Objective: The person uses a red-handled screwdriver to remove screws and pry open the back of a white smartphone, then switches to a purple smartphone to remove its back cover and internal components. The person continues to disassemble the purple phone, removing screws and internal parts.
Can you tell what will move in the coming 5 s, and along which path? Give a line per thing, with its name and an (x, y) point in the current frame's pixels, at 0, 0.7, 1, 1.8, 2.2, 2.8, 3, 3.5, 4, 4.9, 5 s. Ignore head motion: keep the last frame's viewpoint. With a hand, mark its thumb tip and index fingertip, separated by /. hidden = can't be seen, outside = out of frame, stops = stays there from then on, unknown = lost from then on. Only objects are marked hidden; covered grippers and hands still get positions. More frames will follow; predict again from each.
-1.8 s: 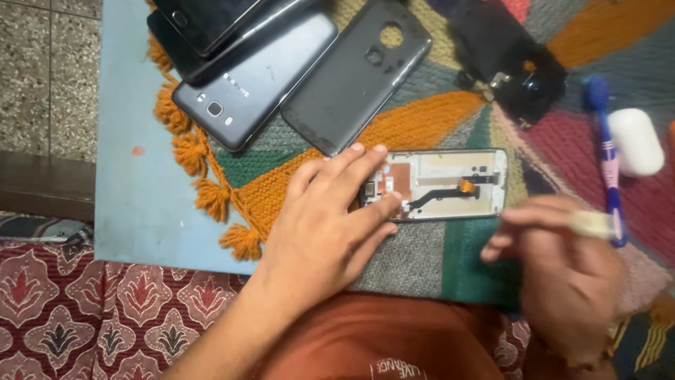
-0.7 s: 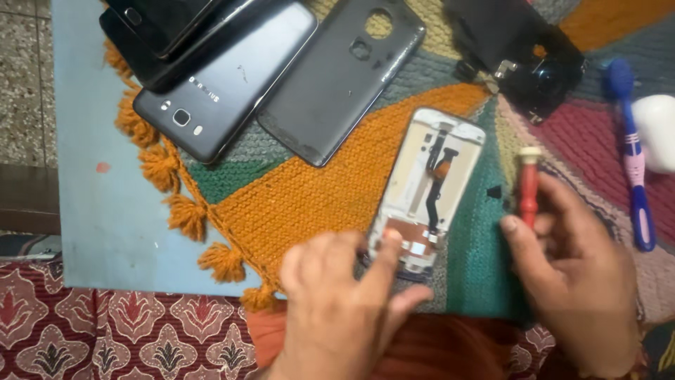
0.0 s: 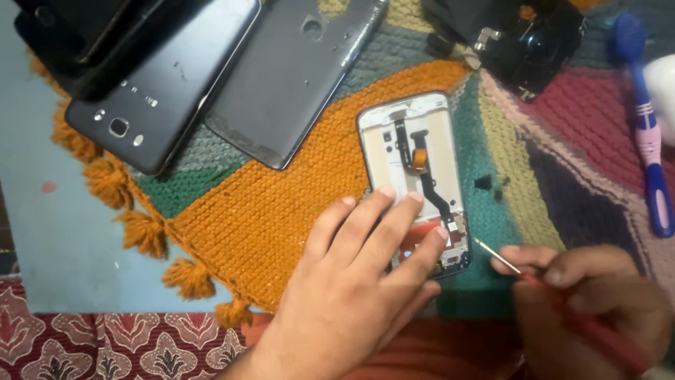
opened white smartphone: (415, 188) (407, 193) (402, 193) (398, 195) (399, 194) (391, 192) stops
red-handled screwdriver: (575, 317) (537, 323) (525, 328) (509, 323) (508, 330) (498, 323) (516, 324) (512, 321) (518, 309) stops
left hand: (430, 291)/(436, 233) (431, 298)/(433, 241) (428, 297)/(428, 244) (427, 300)/(424, 244) (428, 302)/(427, 245) (437, 288)/(426, 236) (439, 290)/(423, 234) (437, 286)/(423, 231) (437, 281)/(420, 226) (437, 289)/(424, 233) (438, 288)/(424, 233)
right hand: (542, 291)/(578, 284) (494, 284)/(535, 298) (480, 289)/(518, 300) (469, 303)/(506, 322) (468, 301)/(506, 325) (460, 298)/(493, 321) (481, 293)/(517, 321) (477, 292)/(510, 310) (471, 273)/(503, 286) (475, 281)/(509, 293) (476, 281)/(509, 294)

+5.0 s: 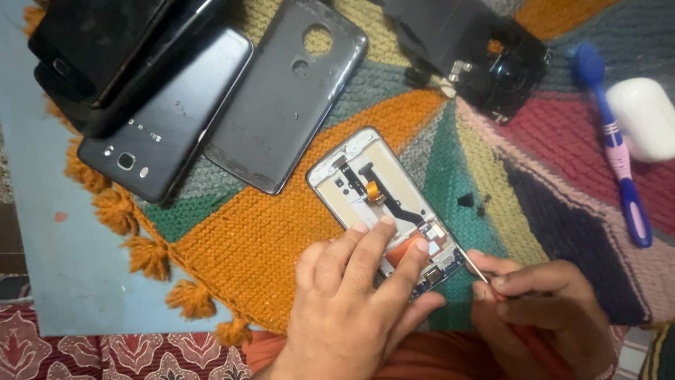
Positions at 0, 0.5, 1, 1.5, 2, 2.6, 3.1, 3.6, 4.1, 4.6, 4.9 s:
red-handled screwdriver: (520, 323) (496, 310) (484, 306) (494, 314) (504, 322) (499, 320) (535, 305) (525, 308) (547, 315) (556, 300) (573, 299)
left hand: (436, 300)/(420, 247) (434, 297)/(417, 244) (431, 288)/(417, 240) (431, 289)/(418, 239) (434, 292)/(420, 242) (435, 296)/(422, 244) (436, 294)/(421, 243) (428, 297)/(422, 242) (442, 285)/(413, 224) (440, 289)/(414, 226) (448, 292)/(414, 225)
right hand: (474, 293)/(506, 305) (468, 293)/(481, 306) (467, 299)/(473, 280) (465, 299)/(475, 304) (464, 288)/(484, 300) (478, 300)/(484, 307) (484, 277)/(508, 284) (480, 277)/(506, 288) (496, 291)/(527, 291) (512, 284)/(547, 266) (545, 287)/(551, 272)

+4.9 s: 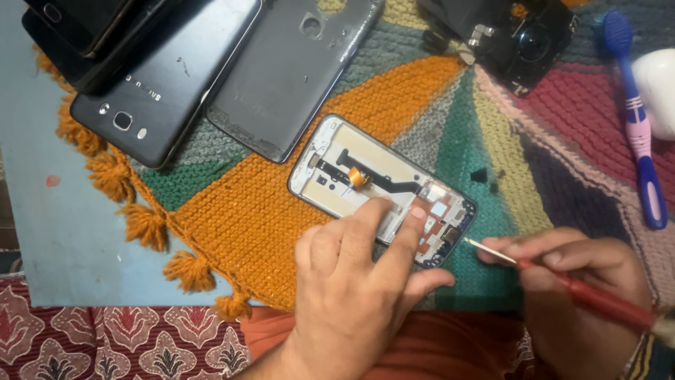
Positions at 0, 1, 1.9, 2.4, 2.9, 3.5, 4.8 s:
opened white smartphone: (382, 192) (384, 197) (385, 198) (390, 196) (398, 179) (436, 179) (455, 223)
red-handled screwdriver: (575, 286) (568, 218) (555, 211) (555, 209) (542, 237) (585, 266) (476, 249)
left hand: (450, 276)/(418, 208) (431, 291)/(416, 230) (431, 296)/(419, 231) (431, 294)/(435, 248) (392, 289)/(412, 240) (404, 270)/(414, 210) (389, 264)/(386, 150)
right hand: (547, 274)/(553, 259) (539, 232)/(549, 207) (519, 219)/(524, 204) (537, 229)/(536, 215) (525, 252)/(527, 231) (582, 287)/(604, 247) (497, 283)/(499, 258)

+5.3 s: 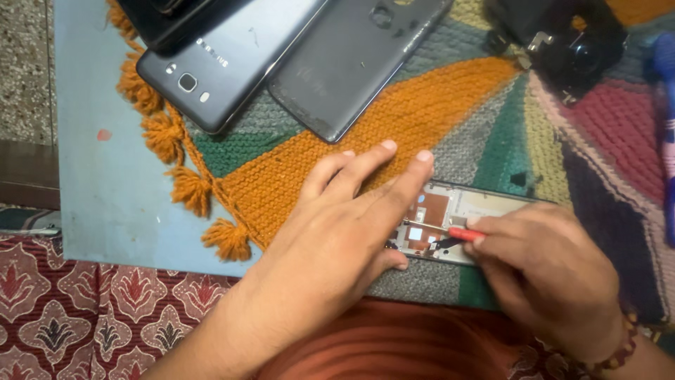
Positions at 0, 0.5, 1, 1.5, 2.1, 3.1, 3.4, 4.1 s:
opened white smartphone: (475, 226) (474, 227) (474, 226) (466, 225) (460, 227) (458, 220) (451, 220) (461, 220)
red-handled screwdriver: (475, 236) (466, 233) (465, 228) (453, 225) (440, 226) (436, 219) (435, 217) (452, 219)
left hand: (403, 261)/(424, 152) (405, 265)/(428, 156) (404, 261)/(430, 155) (393, 234)/(420, 149) (404, 232)/(413, 176) (404, 225)/(412, 172) (380, 255)/(410, 162) (399, 251)/(405, 163)
right hand: (466, 252)/(478, 239) (473, 257)/(470, 231) (483, 255)/(472, 225) (464, 244)/(459, 226) (455, 245)/(448, 229) (452, 239)/(445, 217) (449, 239)/(443, 217) (473, 255)/(458, 218)

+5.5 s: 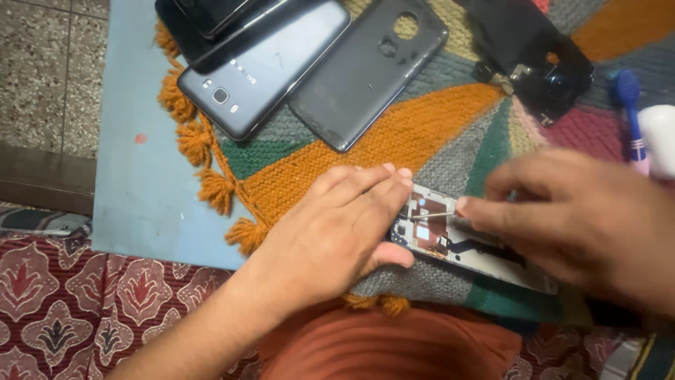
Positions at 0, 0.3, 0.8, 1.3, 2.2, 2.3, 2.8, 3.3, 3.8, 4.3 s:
opened white smartphone: (471, 237) (466, 239) (463, 239) (461, 237) (464, 230) (463, 230) (457, 224) stops
red-handled screwdriver: (464, 212) (455, 234) (451, 240) (447, 246) (445, 241) (445, 241) (441, 236) (440, 237) (438, 234) (488, 248)
left hand: (411, 264)/(404, 182) (411, 264)/(406, 187) (413, 264)/(407, 187) (412, 266)/(407, 189) (405, 259)/(414, 180) (404, 258)/(412, 181) (388, 227)/(398, 203) (405, 210)/(396, 196) (410, 185)/(401, 180) (411, 159)/(402, 156)
right hand: (500, 241)/(458, 213) (489, 268)/(461, 233) (482, 288)/(456, 243) (472, 288)/(454, 245) (470, 277)/(453, 239) (466, 271)/(449, 237) (459, 258)/(447, 234) (458, 257)/(448, 233) (452, 255)/(445, 228) (496, 264)/(495, 244)

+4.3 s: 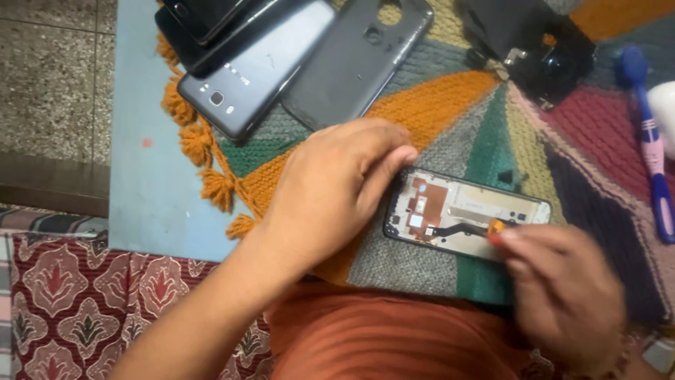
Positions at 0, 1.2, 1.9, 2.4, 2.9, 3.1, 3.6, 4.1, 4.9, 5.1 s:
opened white smartphone: (467, 216) (484, 224) (491, 241) (455, 270) (456, 273) (471, 247) (462, 228) (454, 227) (433, 225) (432, 221)
red-handled screwdriver: (501, 242) (641, 283) hidden hidden hidden (654, 334) (612, 285) (582, 227) (526, 223) (521, 219)
left hand: (412, 152)/(404, 150) (432, 269)/(428, 184) (410, 245)/(435, 197) (393, 288)/(402, 265) (382, 263)/(386, 250) (402, 241)/(395, 213) (407, 223)/(399, 194) (395, 216)/(393, 188) (273, 19)/outside (283, 2)/outside
right hand: (510, 258)/(508, 237) (666, 282)/(653, 276) (607, 265)/(630, 240) (521, 324)/(569, 358) (517, 318)/(551, 335) (538, 263)/(598, 300) (535, 239)/(580, 271) (524, 227)/(564, 252) (491, 219)/(516, 234) (493, 217)/(522, 236)

